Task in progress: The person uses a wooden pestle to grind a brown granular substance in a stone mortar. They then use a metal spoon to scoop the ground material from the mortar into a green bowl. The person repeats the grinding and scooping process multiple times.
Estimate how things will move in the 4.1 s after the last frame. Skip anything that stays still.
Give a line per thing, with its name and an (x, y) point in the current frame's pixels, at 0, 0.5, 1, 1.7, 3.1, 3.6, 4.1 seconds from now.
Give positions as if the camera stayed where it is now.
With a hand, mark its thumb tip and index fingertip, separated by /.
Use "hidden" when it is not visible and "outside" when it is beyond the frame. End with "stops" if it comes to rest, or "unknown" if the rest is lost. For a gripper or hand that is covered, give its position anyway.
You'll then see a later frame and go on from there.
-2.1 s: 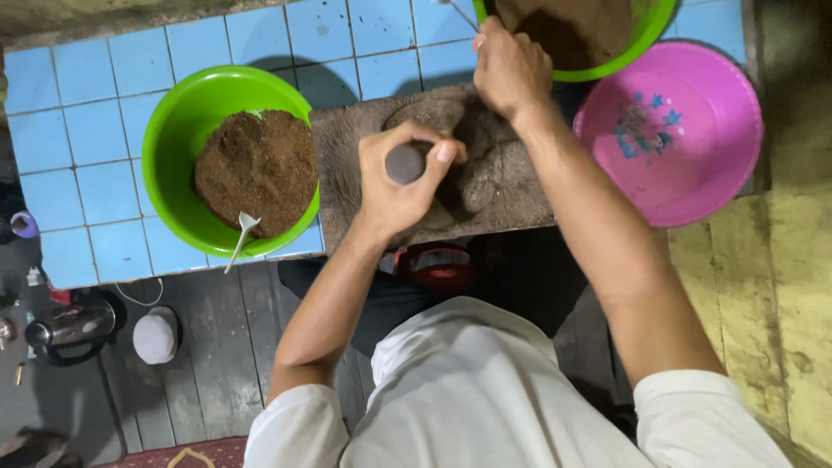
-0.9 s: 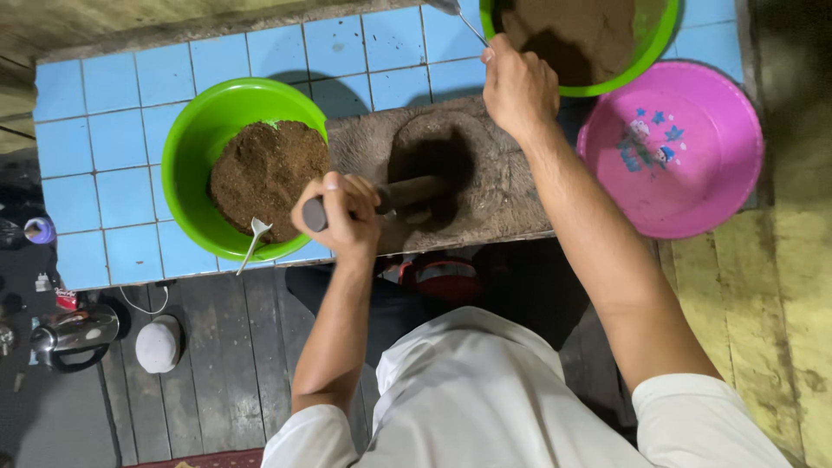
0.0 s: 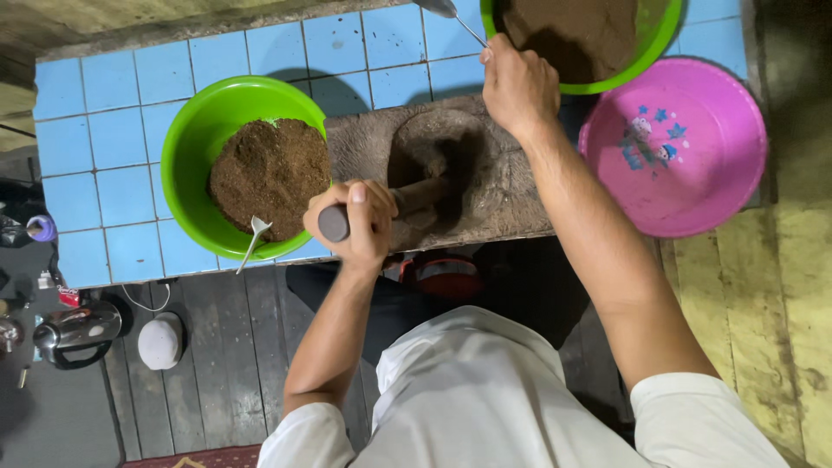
wooden pestle: (397, 202) (421, 196) (394, 208) (379, 210) (424, 206) (428, 196) (405, 216)
left hand: (360, 185)/(371, 219) (428, 182)/(410, 218) (380, 208)/(368, 245) (353, 196)/(346, 237) (424, 217)/(410, 244) (444, 194)/(423, 223) (398, 236)/(386, 262)

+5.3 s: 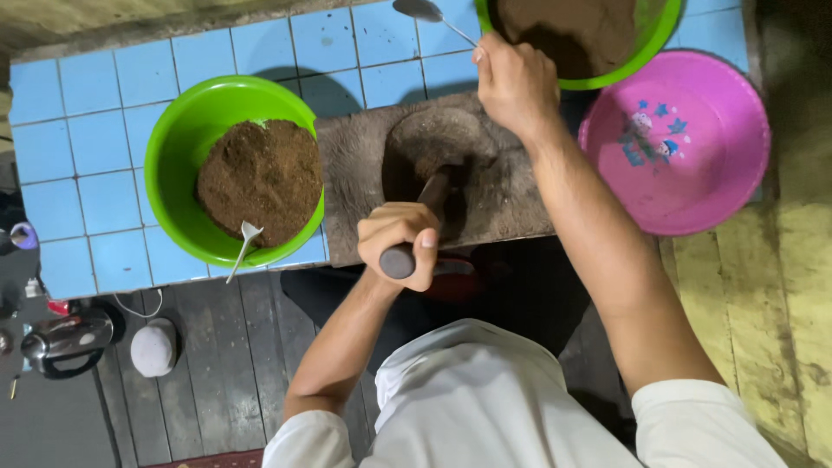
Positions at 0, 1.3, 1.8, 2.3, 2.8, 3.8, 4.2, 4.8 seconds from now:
wooden pestle: (424, 211) (392, 223) (422, 214) (410, 192) (398, 214) (372, 206) (410, 199) (390, 215)
left hand: (432, 229)/(413, 252) (378, 242)/(366, 275) (427, 220)/(417, 246) (415, 173)/(397, 211) (379, 201)/(377, 241) (338, 188)/(340, 235) (425, 167)/(403, 208) (381, 236)/(365, 266)

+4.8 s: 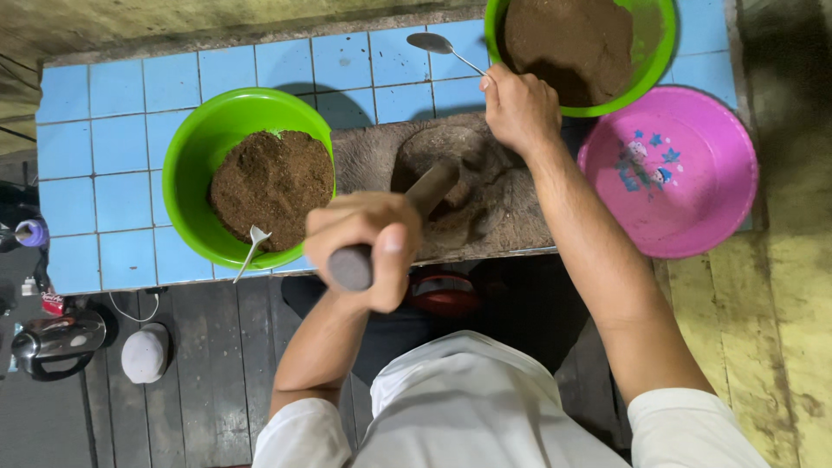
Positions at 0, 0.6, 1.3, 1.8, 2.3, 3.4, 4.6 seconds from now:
wooden pestle: (410, 208) (415, 219) (428, 220) (424, 201) (423, 214) (430, 217) (433, 218)
left hand: (402, 224)/(382, 255) (408, 208)/(395, 242) (428, 217)/(418, 246) (436, 178)/(414, 210) (415, 206)/(399, 239) (430, 230)/(406, 260) (444, 215)/(430, 241)

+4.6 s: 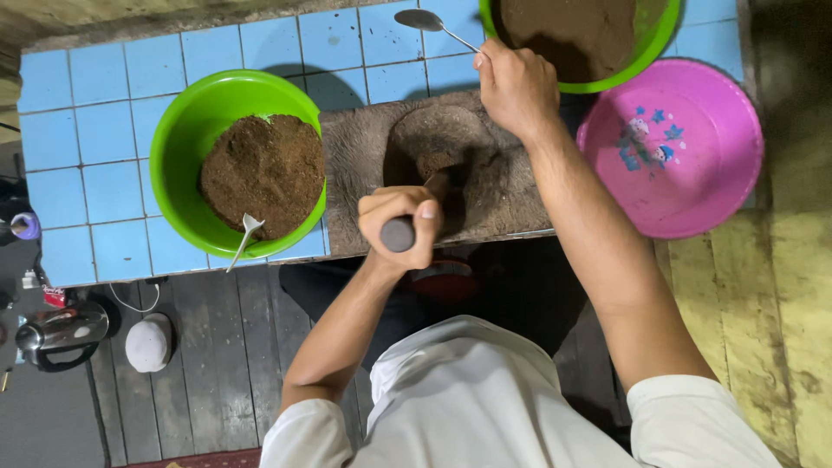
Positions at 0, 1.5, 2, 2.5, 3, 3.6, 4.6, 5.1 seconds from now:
wooden pestle: (421, 204) (414, 175) (402, 176) (424, 189) (397, 198) (411, 199) (405, 208) (422, 196)
left hand: (432, 201)/(420, 228) (426, 145)/(406, 186) (389, 152)/(373, 200) (440, 176)/(418, 212) (383, 199)/(370, 242) (407, 191)/(397, 227) (398, 210)/(387, 241) (442, 208)/(424, 232)

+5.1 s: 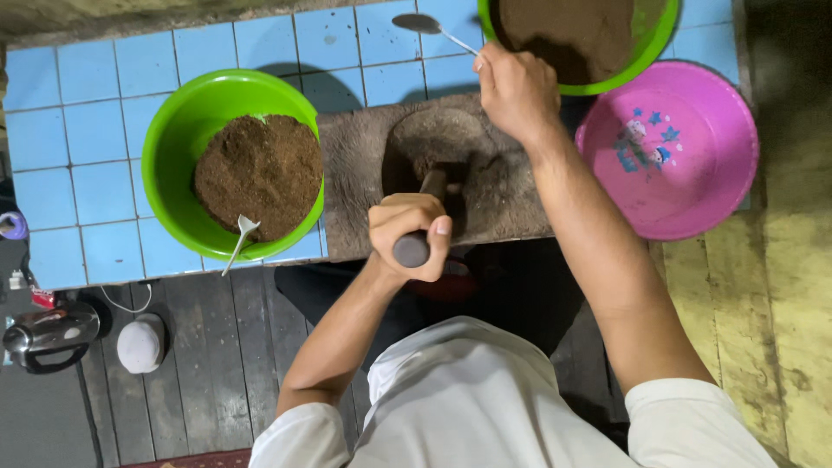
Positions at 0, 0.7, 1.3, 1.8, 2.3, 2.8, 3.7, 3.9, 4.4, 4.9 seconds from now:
wooden pestle: (426, 204) (432, 197) (413, 218) (439, 203) (399, 203) (414, 207) (413, 214) (396, 225) (404, 199) (406, 205)
left hand: (447, 217)/(427, 240) (457, 211)/(434, 233) (431, 229)/(403, 259) (474, 187)/(448, 214) (403, 201)/(379, 243) (420, 203)/(407, 232) (414, 221)/(402, 248) (396, 221)/(385, 251) (389, 179)/(380, 217) (404, 203)/(381, 243)

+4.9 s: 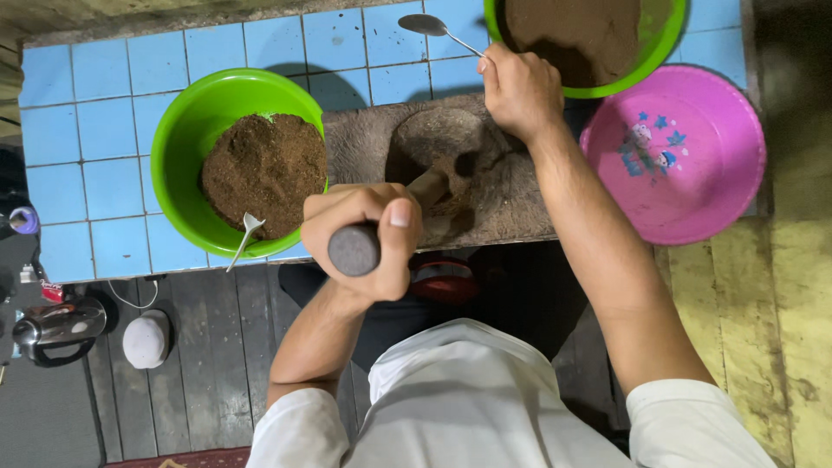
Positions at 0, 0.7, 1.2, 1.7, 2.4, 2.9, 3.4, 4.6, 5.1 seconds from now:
wooden pestle: (406, 203) (410, 216) (434, 199) (401, 211) (422, 204) (447, 178) (426, 210) (441, 197) (411, 214)
left hand: (404, 201)/(381, 240) (408, 212)/(396, 244) (460, 185)/(433, 216) (386, 205)/(374, 237) (418, 198)/(406, 229) (488, 160)/(459, 193) (426, 197)/(408, 231) (472, 185)/(443, 214) (401, 198)/(385, 232)

